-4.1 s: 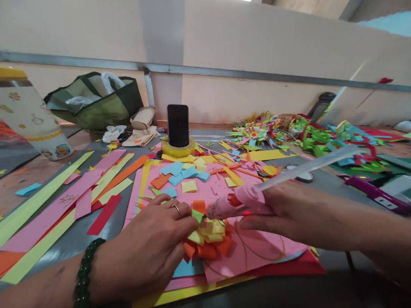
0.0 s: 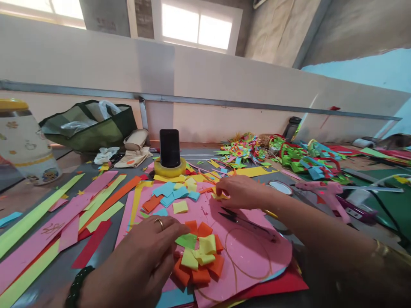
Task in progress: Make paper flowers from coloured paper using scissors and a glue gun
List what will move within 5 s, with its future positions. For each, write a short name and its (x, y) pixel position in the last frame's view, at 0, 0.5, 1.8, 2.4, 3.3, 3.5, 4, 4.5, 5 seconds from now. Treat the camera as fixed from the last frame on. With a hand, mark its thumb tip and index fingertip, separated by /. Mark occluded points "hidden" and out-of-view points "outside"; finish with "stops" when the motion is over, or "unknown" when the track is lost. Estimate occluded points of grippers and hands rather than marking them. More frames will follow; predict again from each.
folded yellow paper petal: hidden hidden (184, 212) (185, 211) (196, 224) (196, 231) (197, 233) stops
yellow paper ribbon strip: (220, 193) (218, 166) (192, 194) stops
left hand: (173, 247)/(192, 235) (170, 211)/(175, 211) (185, 214)/(178, 226) (183, 212)/(177, 224) (179, 237)/(185, 244) (172, 242)/(187, 248) (174, 246)/(188, 262) (168, 250)/(193, 256) (174, 250)/(200, 255)
right hand: (222, 200)/(220, 198) (220, 167)/(221, 171) (191, 207)/(178, 203) (193, 204)/(180, 191) (199, 221)/(199, 214) (198, 228)/(198, 222) (201, 226)/(195, 227) (201, 222)/(196, 226) (205, 223)/(198, 229)

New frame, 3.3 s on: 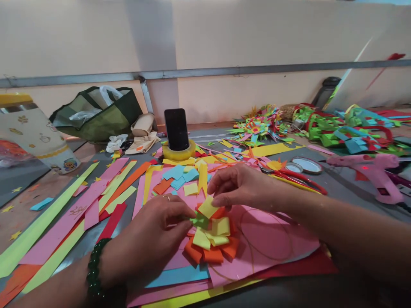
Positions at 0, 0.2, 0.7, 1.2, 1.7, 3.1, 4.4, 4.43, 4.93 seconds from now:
orange and yellow paper flower with tails: (211, 235) (211, 233) (211, 234) (211, 234) (212, 235) (212, 233) (210, 237) (210, 238) (223, 189)
folded yellow paper petal: (208, 207) (209, 214) (210, 216) (210, 215) (210, 217) (211, 216) (210, 219) (210, 219) (219, 170)
left hand: (191, 219)/(198, 226) (185, 224)/(200, 230) (187, 228)/(202, 243) (181, 231)/(207, 237) (187, 231)/(214, 236) (192, 227)/(203, 239) (186, 215)/(196, 212) (187, 215)/(197, 209) (206, 190)/(202, 191)
right hand: (211, 204)/(211, 196) (210, 211)/(211, 204) (214, 209)/(208, 209) (214, 204)/(208, 209) (218, 205)/(211, 211) (235, 197)/(221, 216) (223, 215)/(214, 204) (223, 214)/(212, 204) (241, 146)/(220, 147)

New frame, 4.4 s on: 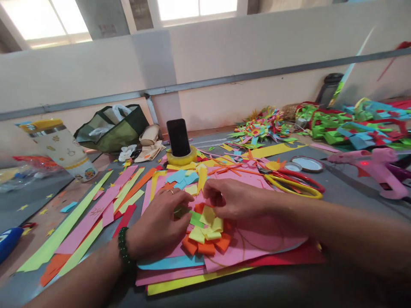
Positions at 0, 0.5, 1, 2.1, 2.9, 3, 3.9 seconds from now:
orange and yellow paper flower with tails: (205, 230) (203, 183) (211, 165) (185, 148) (202, 162) (208, 165) (199, 184)
folded yellow paper petal: (207, 216) (210, 171) (213, 154) (181, 140) (200, 152) (206, 155) hidden
left hand: (187, 212)/(196, 206) (198, 187)/(196, 189) (215, 174)/(214, 171) (186, 158)/(187, 156) (206, 176)/(204, 173) (208, 179)/(207, 174) (206, 199)/(196, 202)
right hand: (219, 211)/(209, 202) (226, 149)/(211, 151) (227, 157)/(218, 146) (299, 75)/(273, 91) (296, 82)/(292, 90) (262, 104)/(247, 119) (292, 91)/(289, 103)

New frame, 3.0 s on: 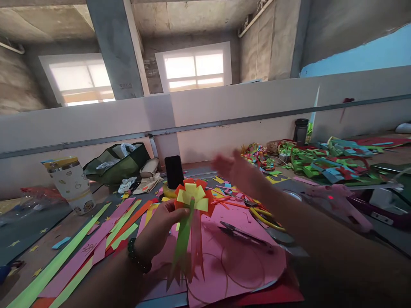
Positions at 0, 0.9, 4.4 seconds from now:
orange and yellow paper flower with tails: (193, 198) (186, 216) (183, 222)
left hand: (191, 210)/(192, 206) (192, 231)/(182, 234) outside/(291, 269)
right hand: (229, 151)/(221, 161) (251, 142)/(251, 150) unknown

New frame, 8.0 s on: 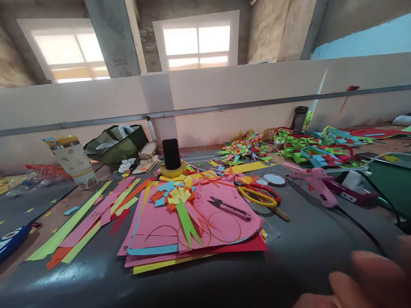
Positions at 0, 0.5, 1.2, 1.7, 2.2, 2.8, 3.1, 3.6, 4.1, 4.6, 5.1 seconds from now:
thin pink paper strip: hidden hidden hidden hidden hidden hidden (220, 135) (198, 161) (189, 172) (187, 165) (191, 170)

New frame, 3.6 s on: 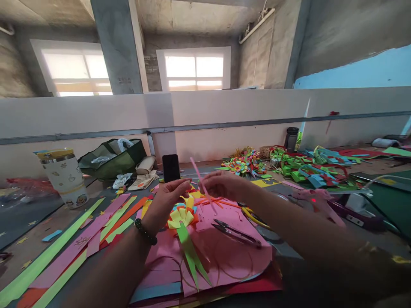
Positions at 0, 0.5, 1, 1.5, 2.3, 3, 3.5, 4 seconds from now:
thin pink paper strip: (202, 181) (192, 193) (190, 185) (195, 191) (202, 200) (203, 194) stops
left hand: (192, 183)/(194, 183) (194, 187)/(193, 193) (187, 182)/(191, 179) (200, 189)/(196, 196) (204, 207)/(203, 212) (210, 203)/(207, 207) (206, 199)/(209, 210) (211, 204)/(211, 211)
right hand: (202, 184)/(201, 186) (199, 204)/(187, 205) (201, 188)/(196, 192) (199, 195)/(198, 189) (197, 197)/(199, 202) (201, 187)/(203, 192) (201, 189)/(202, 194) (201, 188)/(203, 196)

